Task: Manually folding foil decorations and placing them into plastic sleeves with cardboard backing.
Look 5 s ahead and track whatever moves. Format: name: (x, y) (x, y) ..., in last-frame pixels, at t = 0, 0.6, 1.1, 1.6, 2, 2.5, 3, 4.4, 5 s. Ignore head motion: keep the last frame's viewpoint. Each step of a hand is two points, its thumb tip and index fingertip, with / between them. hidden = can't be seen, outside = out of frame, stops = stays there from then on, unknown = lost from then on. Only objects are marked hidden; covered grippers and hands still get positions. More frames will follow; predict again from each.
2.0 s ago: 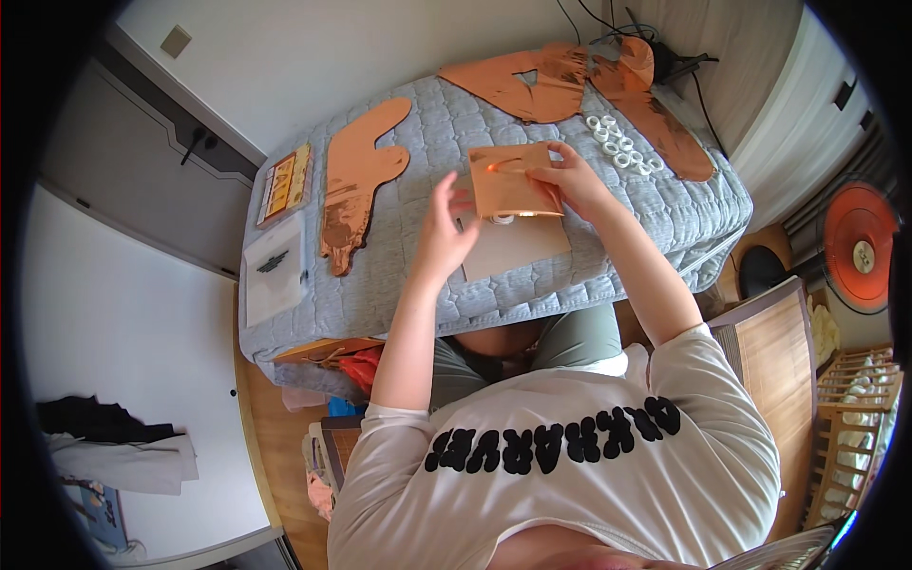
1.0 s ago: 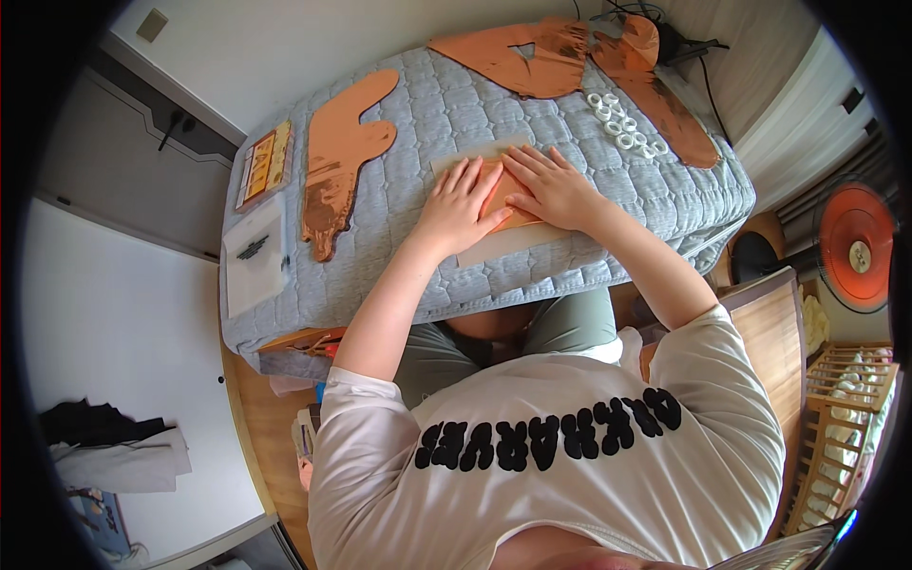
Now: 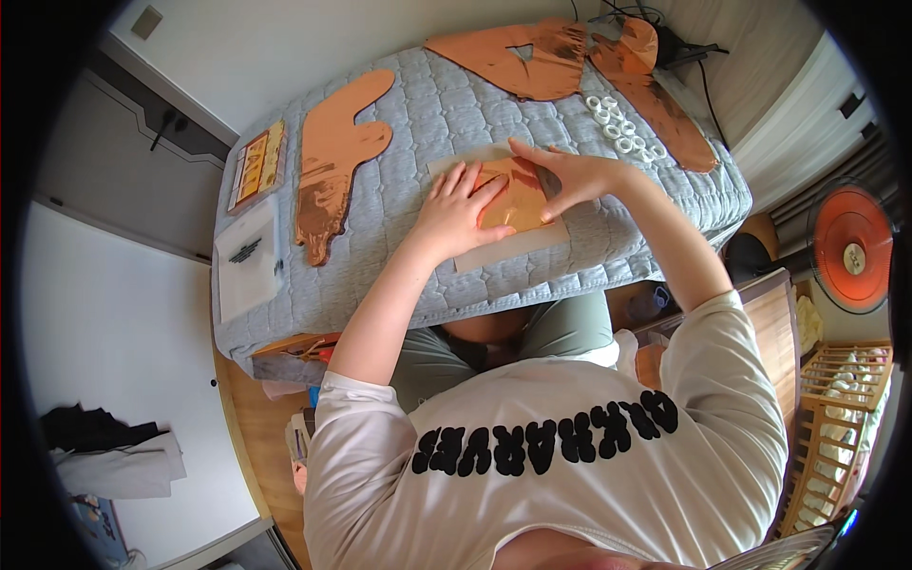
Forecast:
folded copper foil balloon: (509, 197) (493, 199) (494, 200) (495, 199) (493, 197) (496, 190) (499, 189) (493, 190) (496, 164)
cardboard backing card: (499, 207) (499, 207) (499, 207) (499, 207) (499, 207) (499, 207) (499, 207) (486, 203) (487, 174)
clear plastic sleeve with warning text: (249, 258) (249, 258) (249, 258) (249, 258) (249, 258) (250, 256) (247, 263) (396, 237) (407, 217)
left hand: (506, 233)/(501, 178) (503, 228)/(483, 166) (480, 255)/(452, 171) (474, 251)/(447, 170) (297, 212)/(286, 201) (263, 277)/(250, 274) (238, 268)/(237, 264) (438, 264)/(431, 212) (466, 232)/(428, 183)
right hand: (540, 217)/(514, 145) (481, 210)/(491, 160) (484, 222)/(491, 172) (478, 245)/(493, 171) (476, 241)/(490, 166) (484, 228)/(492, 162) (482, 227)/(493, 161) (475, 230)/(484, 162) (472, 196)/(488, 135)

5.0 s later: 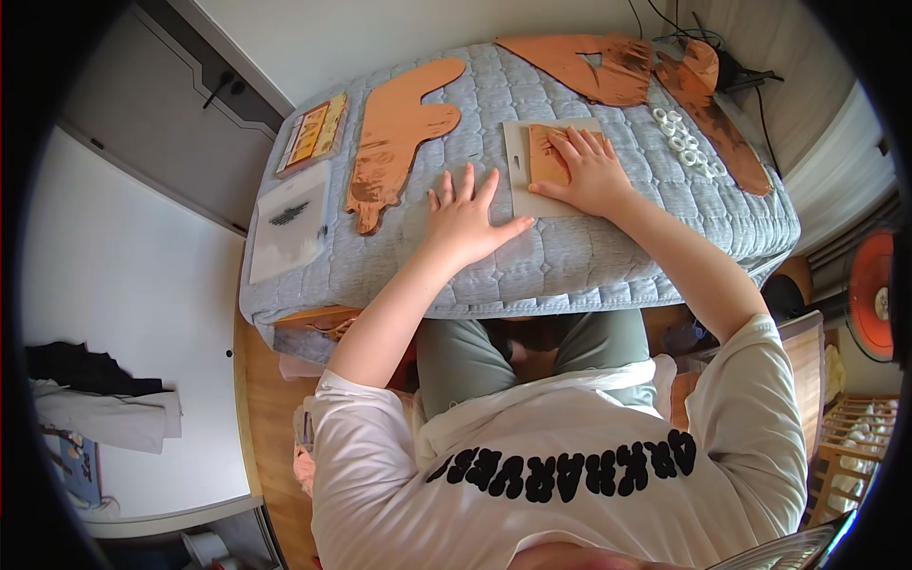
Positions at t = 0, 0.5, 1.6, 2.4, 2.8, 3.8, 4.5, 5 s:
folded copper foil balloon: (561, 161) (560, 163) (571, 185) (556, 185) (546, 191) (543, 197) stops
cardboard backing card: (554, 167) (555, 170) (572, 189) (557, 190) (547, 194) stops
clear plastic sleeve with warning text: (467, 199) (469, 190) (496, 189) (515, 193) (516, 194) (516, 198) (523, 199) (525, 199)
left hand: (526, 224)/(491, 171) (509, 196)/(490, 162) (526, 184)/(512, 152) (530, 188)/(508, 155) unknown
right hand: (535, 189)/(556, 131) (534, 198)/(555, 138) (552, 209)/(558, 161) (537, 201)/(536, 164) (535, 195)/(528, 162) (554, 194)/(559, 162) (569, 229)/(562, 177) (589, 238)/(575, 189)

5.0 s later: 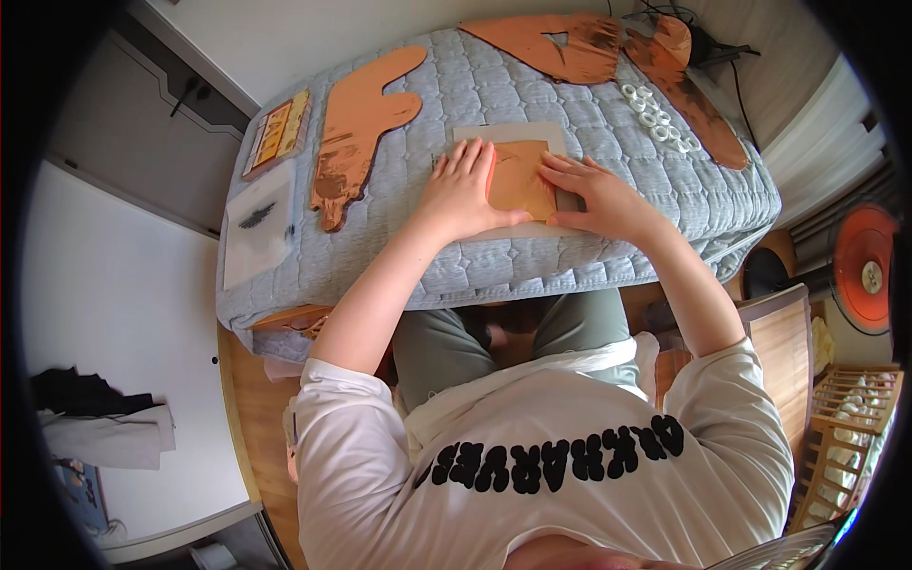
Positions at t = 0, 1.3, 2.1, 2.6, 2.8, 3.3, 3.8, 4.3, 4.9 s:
folded copper foil balloon: (513, 182) (467, 186) (442, 193) (439, 195) (439, 197) (448, 196) (467, 196) (479, 184) (483, 189)
cardboard backing card: (510, 182) (467, 186) (442, 193) (439, 195) (439, 197) (450, 196) (467, 196) (479, 185) (482, 190)
clear plastic sleeve with warning text: (487, 185) (456, 188) (442, 193) (439, 195) (439, 197) (450, 196) (467, 196) (479, 185) (482, 190)
left hand: (520, 219)/(482, 143) (498, 175)/(483, 142) unknown
right hand: (557, 220)/(540, 171) (514, 198)/(511, 179) (510, 209)/(498, 194) (512, 212)/(496, 196) (517, 213)/(501, 200) (513, 230)/(498, 204) (495, 281)/(485, 226) (502, 273)/(494, 216) (495, 279)/(490, 217)

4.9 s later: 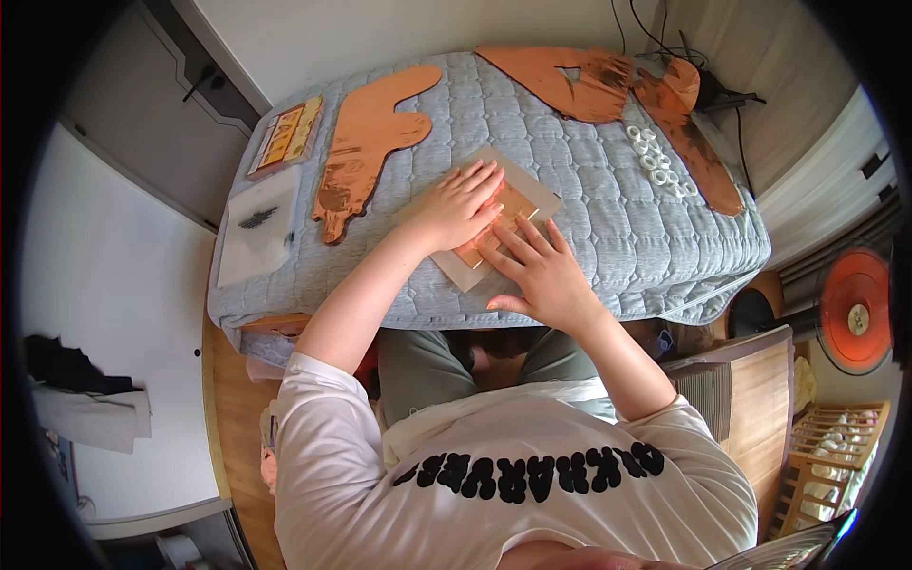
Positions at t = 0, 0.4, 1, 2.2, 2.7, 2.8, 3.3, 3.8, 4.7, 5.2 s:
thin clear straw: hidden hidden hidden (653, 119) (576, 222) (573, 219) (575, 226) (543, 226) (526, 235) (514, 245)
left hand: (496, 208)/(497, 169) (499, 211)/(500, 172) (496, 212)/(501, 169) (499, 239)/(497, 172) (510, 230)/(499, 170) (511, 230)/(499, 169) unknown
right hand: (488, 305)/(488, 246) (496, 305)/(494, 257) (510, 297)/(513, 239) (686, 136)/(686, 133) (601, 232)/(601, 225) (596, 231)/(595, 225) (600, 240)/(599, 233) (566, 232)/(565, 226) (555, 221)/(565, 215) (544, 241)/(551, 220)

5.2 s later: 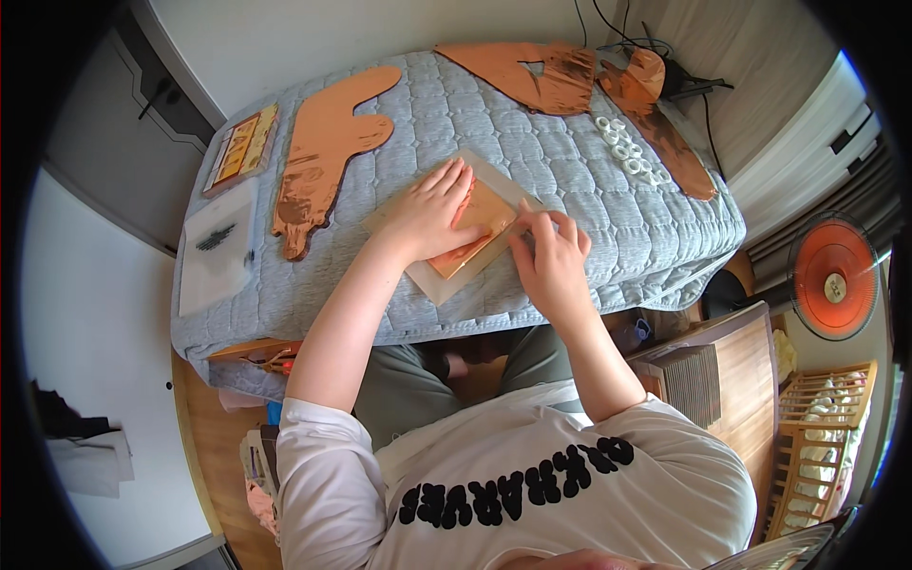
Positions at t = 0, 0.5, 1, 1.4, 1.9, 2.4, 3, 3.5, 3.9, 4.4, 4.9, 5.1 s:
folded copper foil balloon: (462, 227) (465, 219) (458, 182) (462, 184) (462, 184) (462, 184) (462, 184) (461, 184) (461, 240) (477, 268) stops
cardboard backing card: (456, 227) (460, 220) (453, 183) (456, 184) (456, 184) (456, 184) (457, 184) (456, 184) (461, 237) (475, 265) (481, 264) (481, 268)
clear plastic sleeve with warning text: (456, 227) (460, 220) (455, 183) (457, 185) (458, 184) (457, 185) (458, 184) (456, 184) (461, 237) (475, 265) stops
thin clear straw: (487, 247) hidden hidden hidden hidden hidden hidden hidden hidden hidden (539, 267) (540, 271)
thin adhesive liner strip: hidden hidden hidden hidden hidden hidden (451, 263) (481, 235) (716, 306) hidden hidden hidden
left hand: (478, 231)/(462, 167) (480, 227)/(462, 164) (477, 186)/(459, 129) (481, 191)/(475, 133) unknown
right hand: (518, 239)/(524, 217) (523, 250)/(523, 237) (475, 256)/(458, 248) (474, 262)/(465, 258) (469, 260)/(459, 256) (464, 266)/(461, 258) (462, 270)/(459, 262) (500, 226)/(499, 228) (745, 279)/(743, 271) (543, 308)/(541, 278) (551, 313)/(551, 298) (550, 322)/(552, 306)

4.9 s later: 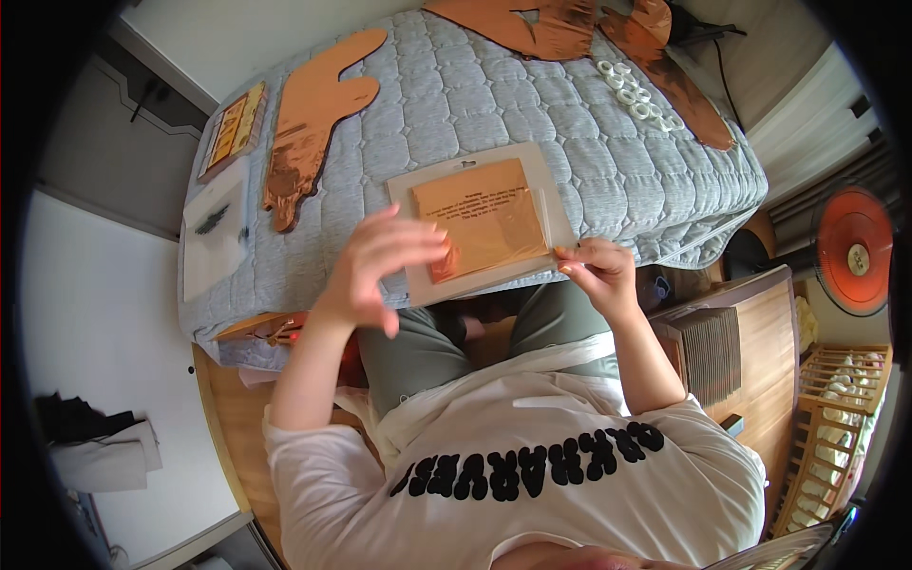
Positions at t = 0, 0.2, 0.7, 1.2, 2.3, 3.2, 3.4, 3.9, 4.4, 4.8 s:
folded copper foil balloon: (480, 218) (479, 223) (479, 229) (476, 223) (471, 232) (433, 277) (434, 283) (502, 313) (548, 361) (729, 336)
cardboard backing card: (480, 219) (479, 224) (479, 227) (476, 221) (470, 229) (436, 272) (437, 278) (499, 306) (545, 355) (729, 336)
clear plastic sleeve with warning text: (480, 217) (479, 221) (479, 226) (476, 220) (470, 228) (436, 272) (437, 278) (501, 308) (548, 357) (729, 336)
left hand: (422, 332)/(446, 260) (444, 326)/(433, 289) (430, 313)/(429, 297) (422, 300)/(419, 281) (400, 294)/(398, 279) (408, 306)/(429, 279) (370, 304)/(401, 271) (457, 343)/(448, 301) (516, 375)/(517, 350) (515, 366)/(519, 328)
right hand: (558, 271)/(558, 254) (557, 280)/(558, 262) (560, 288)/(559, 275) (560, 270)/(570, 270) (563, 262)/(561, 263) (506, 333)/(506, 331) (505, 338)/(505, 336) (558, 327)/(575, 281) (588, 364)/(591, 315) (741, 342)/(744, 338)

